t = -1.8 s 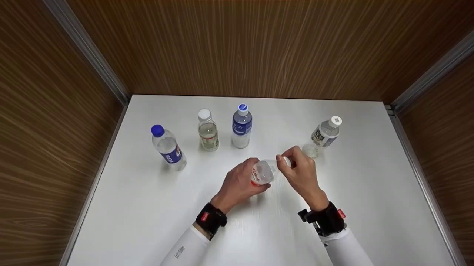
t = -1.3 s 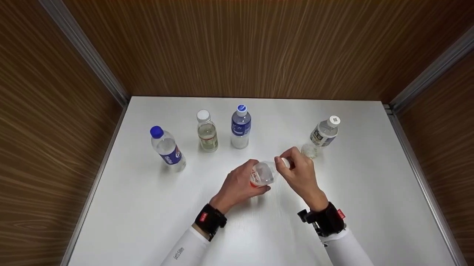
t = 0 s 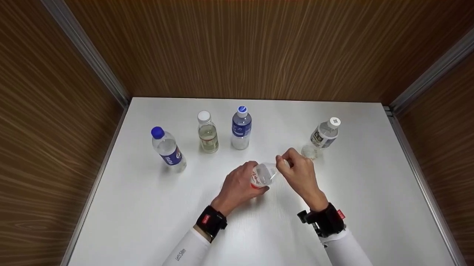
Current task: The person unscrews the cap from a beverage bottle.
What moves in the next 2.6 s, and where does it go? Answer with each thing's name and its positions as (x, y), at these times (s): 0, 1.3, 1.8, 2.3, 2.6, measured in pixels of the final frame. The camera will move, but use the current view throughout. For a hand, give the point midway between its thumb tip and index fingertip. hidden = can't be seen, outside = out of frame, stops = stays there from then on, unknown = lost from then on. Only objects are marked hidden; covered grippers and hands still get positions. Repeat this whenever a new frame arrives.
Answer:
clear bottle with red and white label: (256, 177) (256, 178) (255, 177) (250, 172) (249, 169)
left hand: (266, 175) (267, 176) (265, 176) (260, 170) (258, 167)

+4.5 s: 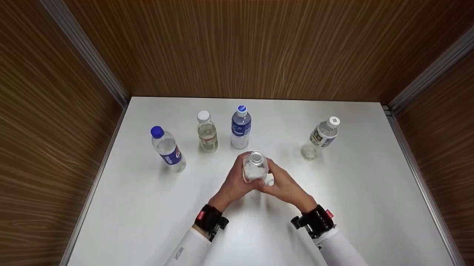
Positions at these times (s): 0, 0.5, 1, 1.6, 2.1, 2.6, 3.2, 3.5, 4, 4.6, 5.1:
clear bottle with red and white label: (254, 171) (264, 156) (269, 135) (272, 132) stops
clear bottle with black and white label and white cap: (320, 138) (320, 138) (320, 138) (320, 138) (320, 138) (320, 138) (320, 138) (320, 138) (320, 135) (323, 141) (307, 153)
left hand: (263, 165) (256, 161) (250, 166) (251, 167) (251, 168) (251, 170) (251, 171) (250, 171) (249, 170) (251, 170) (259, 167)
right hand: (260, 170) (268, 157) (272, 137) (277, 134) (278, 134) (288, 142) (332, 148) (332, 136) (330, 127) (333, 134) (316, 148)

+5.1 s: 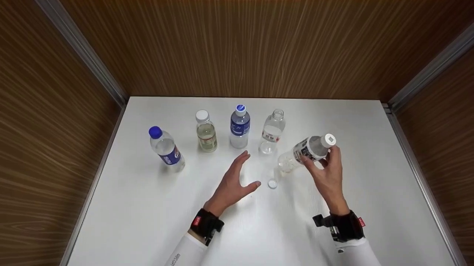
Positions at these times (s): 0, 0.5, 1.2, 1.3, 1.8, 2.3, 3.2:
clear bottle with black and white label and white cap: (306, 152) (271, 167) (261, 171) (260, 172) (257, 175) (252, 178) (255, 182)
left hand: (258, 167) (268, 170) (270, 168) (270, 168) (265, 170) (262, 172) (265, 178)
right hand: (316, 147) (281, 162) (266, 167) (265, 168) (276, 160) (278, 163) (276, 166)

